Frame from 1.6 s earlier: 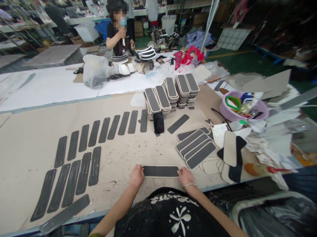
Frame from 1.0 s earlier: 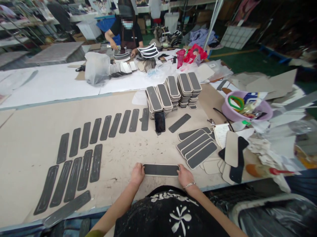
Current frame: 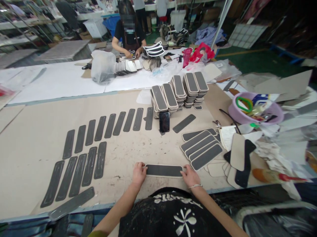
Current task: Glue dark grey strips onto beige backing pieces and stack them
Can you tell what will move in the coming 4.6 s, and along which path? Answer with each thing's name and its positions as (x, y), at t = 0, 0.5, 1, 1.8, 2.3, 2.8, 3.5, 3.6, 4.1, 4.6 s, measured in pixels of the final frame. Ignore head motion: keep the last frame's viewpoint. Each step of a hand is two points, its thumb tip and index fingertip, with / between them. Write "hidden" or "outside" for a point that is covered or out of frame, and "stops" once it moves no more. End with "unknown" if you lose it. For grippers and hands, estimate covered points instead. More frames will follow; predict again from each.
dark grey strip on beige backing: (164, 170) (164, 170) (161, 169) (167, 170) (181, 161) (193, 162) (191, 169) (191, 170) (188, 173) (167, 167)
left hand: (144, 168)/(145, 167) (145, 167)/(145, 167) (145, 167)/(145, 165) (150, 169)/(150, 164) (170, 156)/(171, 150) (188, 162)/(195, 166) (182, 161)/(199, 180) (182, 161)/(200, 181) (178, 159)/(198, 179) (165, 160)/(168, 162)
right hand: (183, 172)/(184, 168) (156, 188)/(151, 174) (177, 181)/(176, 167) (178, 171)/(179, 164) (204, 143)/(201, 143) (207, 140)/(207, 132) (206, 141)/(202, 142) (205, 142)/(202, 143) (200, 149)/(198, 145) (183, 153)/(183, 150)

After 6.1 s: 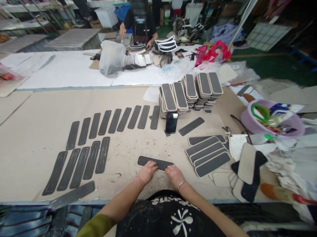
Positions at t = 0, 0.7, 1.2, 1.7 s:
left hand: (157, 170)/(159, 169) (157, 170)/(159, 170) (156, 170)/(159, 170) (147, 168)/(150, 164)
right hand: (167, 173)/(165, 173) (165, 172)/(159, 166) stops

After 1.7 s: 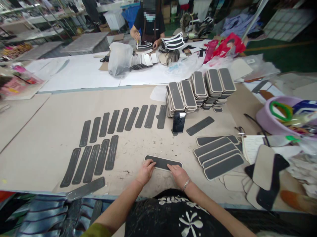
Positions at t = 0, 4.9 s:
left hand: (154, 168)/(157, 163) (123, 187)/(121, 185)

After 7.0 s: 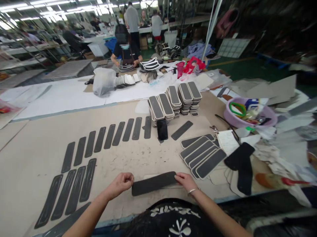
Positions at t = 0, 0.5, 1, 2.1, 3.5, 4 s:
dark grey strip: (155, 183) (163, 180) stops
left hand: (132, 184)/(132, 185) (143, 178)/(142, 180) (143, 178)/(143, 181) (145, 175)/(144, 179) (145, 176)/(144, 179) (144, 176)/(143, 173)
right hand: (174, 177)/(173, 177) (182, 180)/(184, 179) (182, 180)/(184, 180) (182, 180)/(183, 180) (155, 199)/(151, 182) (176, 189)/(174, 175)

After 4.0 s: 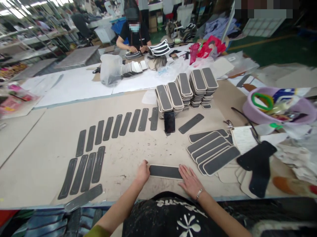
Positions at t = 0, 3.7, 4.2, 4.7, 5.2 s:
dark grey strip: (166, 172) (220, 163) stops
beige backing piece: (166, 172) (220, 163) stops
dark grey strip: (154, 118) (152, 117) (156, 125) (163, 176) (167, 169)
beige backing piece with black underside: (257, 155) (257, 155) (166, 168) stops
left hand: (148, 167)/(148, 164) (152, 131)/(153, 131) (147, 136)/(148, 138) (146, 169)/(144, 171) (148, 165)/(148, 169)

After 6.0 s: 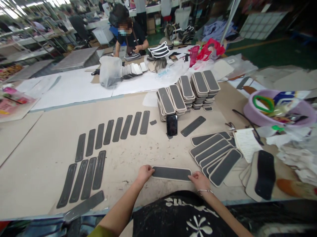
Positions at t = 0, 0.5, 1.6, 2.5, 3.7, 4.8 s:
left hand: (153, 170)/(152, 173) (153, 170)/(151, 173) (153, 169)/(151, 172) (153, 168)/(151, 171) (154, 168)/(156, 164) (156, 167)/(156, 163)
right hand: (190, 175)/(193, 178) (190, 175)/(193, 177) (190, 174)/(192, 177) (172, 182)/(171, 167) (184, 177)/(183, 165) (184, 171)/(183, 162)

